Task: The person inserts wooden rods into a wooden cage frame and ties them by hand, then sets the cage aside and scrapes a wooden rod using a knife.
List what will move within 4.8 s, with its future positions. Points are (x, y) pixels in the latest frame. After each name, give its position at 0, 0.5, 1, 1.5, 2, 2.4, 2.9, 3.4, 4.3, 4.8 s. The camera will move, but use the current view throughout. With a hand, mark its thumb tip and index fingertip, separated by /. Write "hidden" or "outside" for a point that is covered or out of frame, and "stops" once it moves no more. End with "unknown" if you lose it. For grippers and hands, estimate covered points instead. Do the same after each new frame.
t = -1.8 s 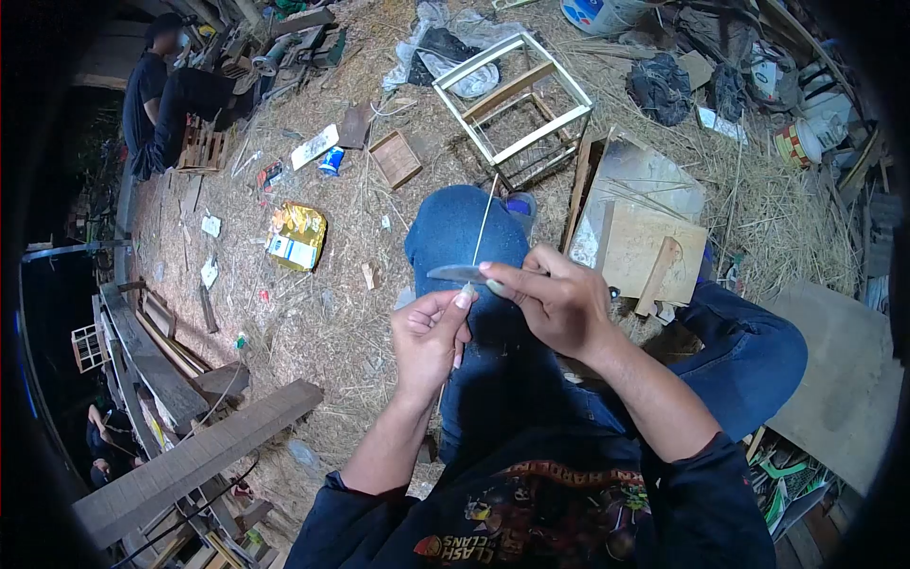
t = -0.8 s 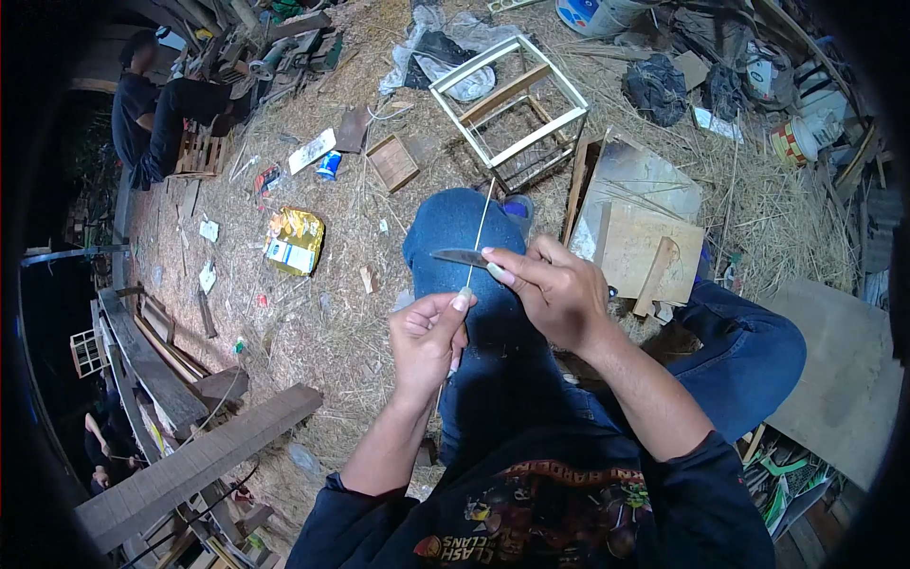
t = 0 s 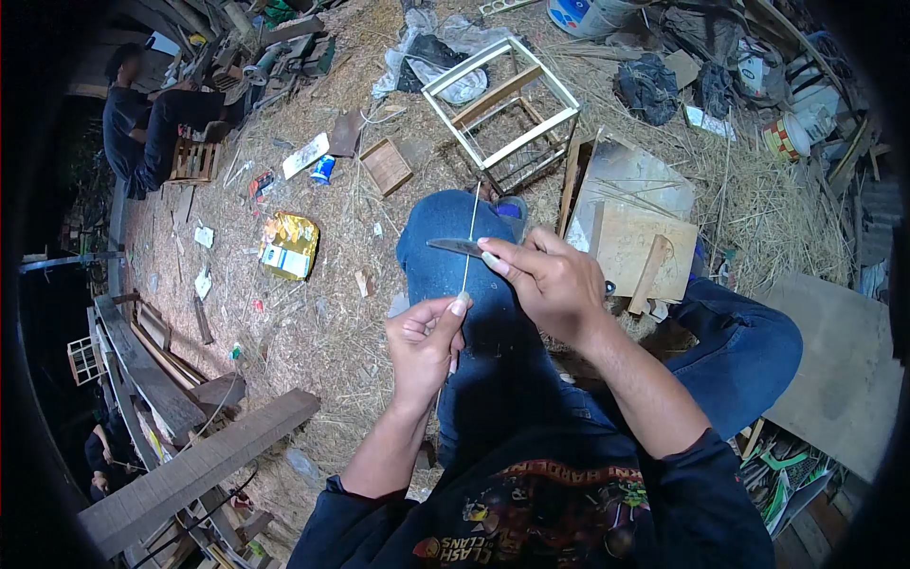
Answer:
thin wooden rod: (464, 292) (462, 296) (462, 301) (462, 306) (465, 307) (464, 307) (458, 306) (458, 307) (457, 318) (458, 322)

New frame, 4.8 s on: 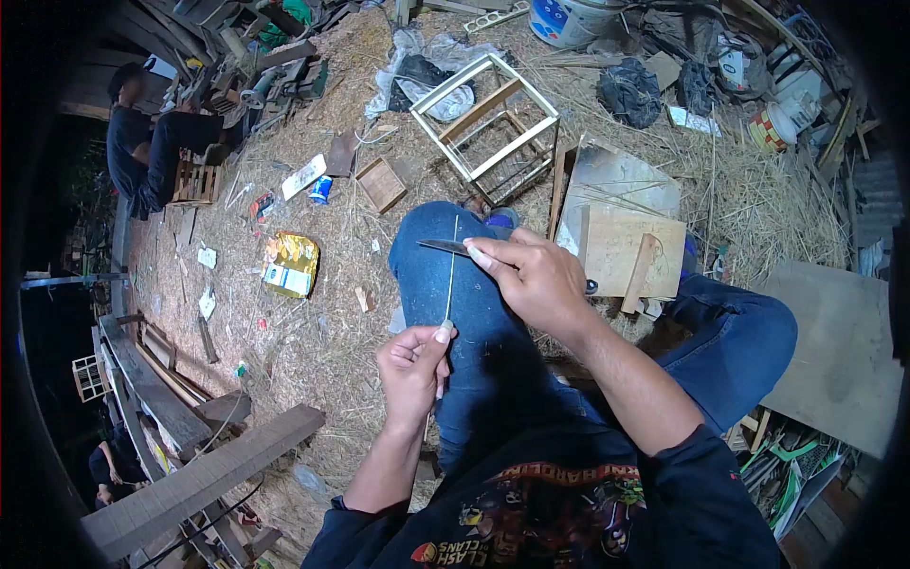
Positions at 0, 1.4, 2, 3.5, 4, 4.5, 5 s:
small metal knife: (468, 252) (468, 225) (470, 253) (481, 231) (479, 246) (474, 252) (471, 236)
right hand: (482, 258)/(476, 245) (479, 233)/(475, 224) (483, 260)/(473, 248) (492, 240)/(484, 227) (490, 254)/(484, 239) (486, 258)/(476, 245) (481, 246)/(473, 233)

